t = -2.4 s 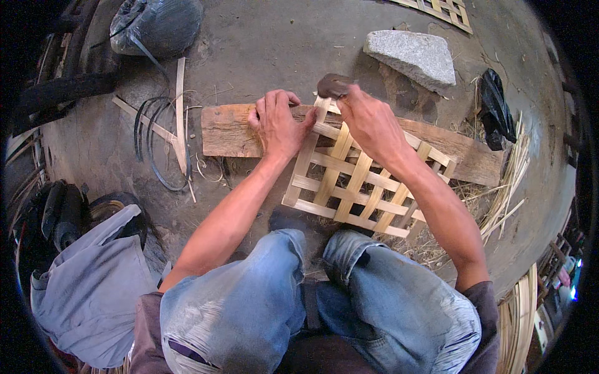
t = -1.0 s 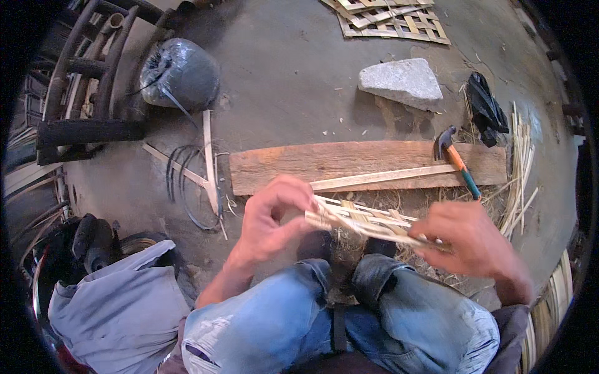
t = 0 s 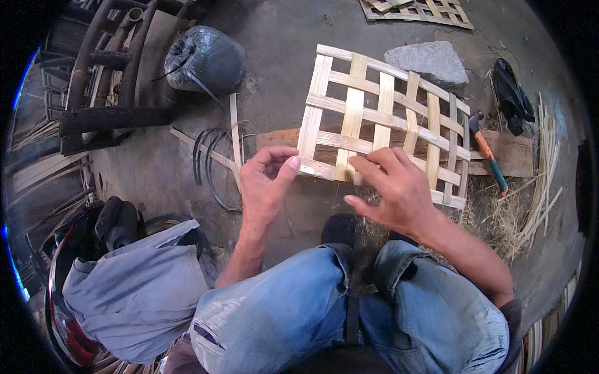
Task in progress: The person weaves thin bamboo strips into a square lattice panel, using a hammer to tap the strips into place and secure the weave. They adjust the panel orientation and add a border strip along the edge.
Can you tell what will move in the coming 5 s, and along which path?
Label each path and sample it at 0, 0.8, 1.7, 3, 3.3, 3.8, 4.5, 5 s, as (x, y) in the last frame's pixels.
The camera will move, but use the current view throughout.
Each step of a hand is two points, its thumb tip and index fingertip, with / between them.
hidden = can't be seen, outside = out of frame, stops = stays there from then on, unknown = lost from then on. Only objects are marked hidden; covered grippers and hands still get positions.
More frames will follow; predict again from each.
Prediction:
woven bamboo lattice panel: (391, 126) (404, 121) (409, 133) (414, 134) (412, 141) (428, 151) (425, 113) (377, 103)
left hand: (297, 159)/(295, 150) (309, 163)/(305, 145) (332, 174)/(310, 139) (354, 188)/(341, 180) (349, 184)/(338, 177) (366, 218)/(358, 211) (300, 174)/(288, 167) (280, 121)/(277, 116)
right hand: (359, 198)/(357, 165) (340, 181)/(336, 166) (351, 175)/(351, 162) (382, 198)/(374, 178) (390, 205)/(396, 191) (378, 224)/(362, 210) (482, 165)/(486, 158) (494, 158)/(497, 152)

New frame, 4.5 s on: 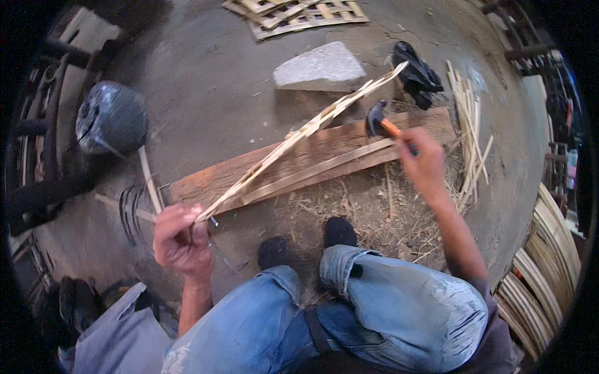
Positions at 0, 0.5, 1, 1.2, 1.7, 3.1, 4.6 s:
woven bamboo lattice panel: (314, 126) (261, 132) (304, 131) (317, 127) stops
claw hammer with orange and green handle: (393, 130) (401, 128) (389, 135) (361, 141) (314, 163) (291, 146) (279, 146)
left hand: (205, 222)/(193, 218) (176, 175)/(173, 170) (227, 161)/(228, 161) (241, 158)/(243, 159) (254, 166)/(252, 170) (254, 151)/(248, 151) (255, 153)/(243, 153)
right hand: (393, 152)/(397, 144) (408, 139)/(410, 133) (391, 147)/(388, 147) (366, 154)/(364, 154) (317, 173)/(318, 162) (295, 159)/(298, 149) (285, 156)/(293, 150)

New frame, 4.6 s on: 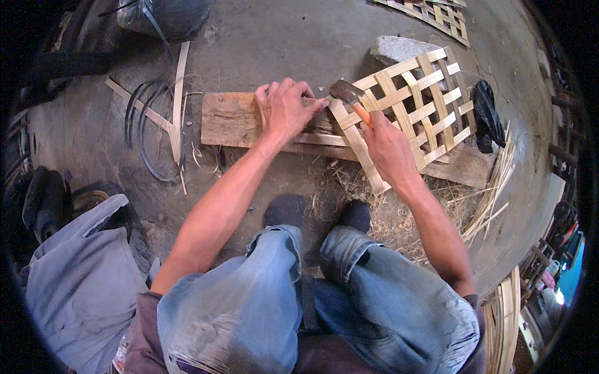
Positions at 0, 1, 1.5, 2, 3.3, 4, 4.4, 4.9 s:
woven bamboo lattice panel: (407, 114) (416, 114) (412, 234) (377, 79) (382, 130) (392, 145) (383, 147) (390, 158)
claw hammer with orange and green handle: (361, 112) (450, 172) (455, 169) (455, 169) (500, 154) (510, 128) (495, 123) (479, 143)
left hand: (326, 105)/(309, 98) (369, 93)/(367, 83) (366, 273)/(389, 284) (240, 33)/(243, 22) (365, 94)/(349, 71) (382, 121)/(367, 95) (379, 116)/(366, 85) (406, 82)/(413, 42)
right hand: (364, 127)/(374, 125) (447, 181)/(450, 180) (477, 177)/(439, 177) (461, 123)/(448, 88) (525, 161)/(487, 142) (503, 124)/(539, 130) (493, 125)/(524, 126) (476, 155)/(505, 127)

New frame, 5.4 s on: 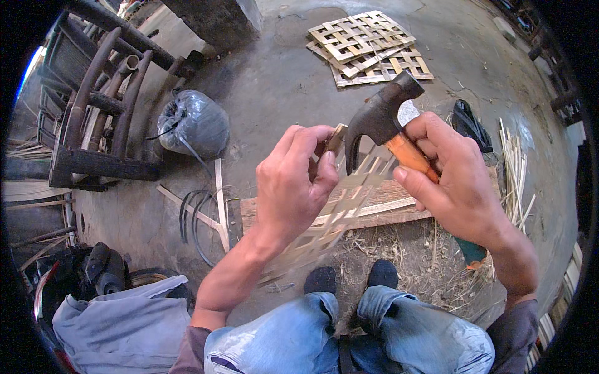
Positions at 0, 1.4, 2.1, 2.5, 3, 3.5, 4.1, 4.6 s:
woven bamboo lattice panel: (329, 213) (331, 259) (334, 255) (332, 254) (315, 235) (278, 215) (298, 191) (296, 203)
claw hammer with orange and green handle: (414, 161) (406, 197) (425, 196) (432, 184) (424, 175) stops
left hand: (328, 155)/(329, 135) (364, 198)/(364, 193) (360, 203)/(357, 195) (352, 202)/(352, 199) (308, 193)/(306, 191) (203, 168)/(212, 165) (218, 161)/(229, 156) (219, 182)/(228, 179)
right hand: (407, 170)/(412, 147) (398, 199)/(396, 185) (412, 197)/(413, 187) (432, 189)/(434, 177) (377, 176)/(378, 169) (364, 159)/(363, 157) (423, 372)/(415, 361) (426, 366)/(405, 354)

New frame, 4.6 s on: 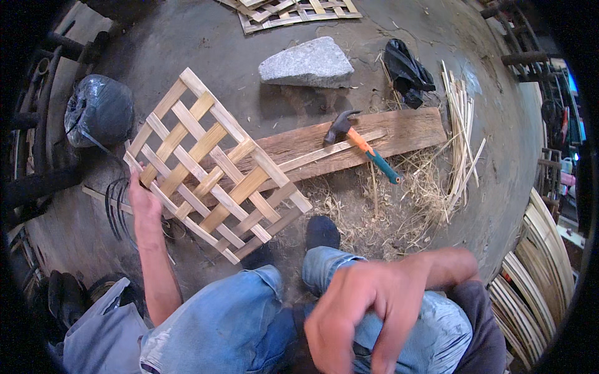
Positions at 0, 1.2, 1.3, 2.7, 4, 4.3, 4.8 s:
woven bamboo lattice panel: (213, 170) (240, 167) (243, 164) (310, 103) (304, 107) stops
claw hammer with orange and green handle: (362, 144) (411, 208) stops
left hand: (131, 170)/(139, 164) (148, 181)/(157, 170) (150, 177)/(160, 166) (231, 172)/(231, 160) (228, 169)/(225, 152) (231, 140)/(224, 124) (230, 142)/(222, 126)
right hand: (371, 372)/(340, 361) (405, 217)/(410, 217) (405, 216)/(411, 215) (389, 79)/(381, 86) (392, 132)/(392, 130) (389, 133)/(389, 132) (397, 138)/(397, 130)

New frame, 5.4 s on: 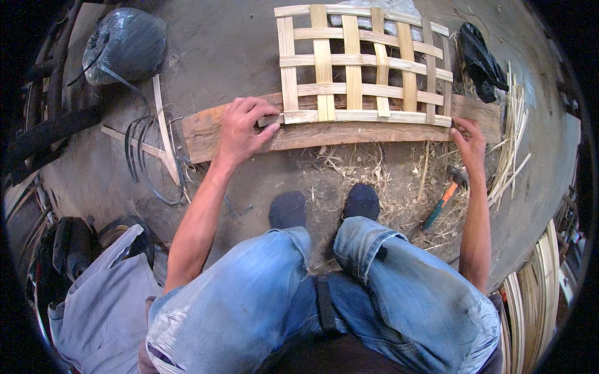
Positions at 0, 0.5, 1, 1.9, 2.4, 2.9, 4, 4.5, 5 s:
bamboo border strip: (360, 121) (364, 120) (367, 121) (370, 123) (380, 125) (372, 128) (375, 132) (370, 133) (369, 130)
left hand: (274, 126)/(274, 111) (276, 127)/(277, 112) (281, 126)/(284, 101) (282, 129)/(285, 114) (286, 133)/(286, 117) (281, 130)/(286, 104) (281, 137)/(285, 122) (284, 137)/(285, 121) (285, 140)/(287, 123)
right hand: (452, 132)/(455, 120) (454, 129)/(455, 120) (450, 129)/(452, 117) (450, 134)/(452, 125) (452, 106)/(450, 103) (455, 113)/(454, 107) (452, 115)/(451, 110) (449, 140)/(452, 127) (451, 136)/(452, 125)

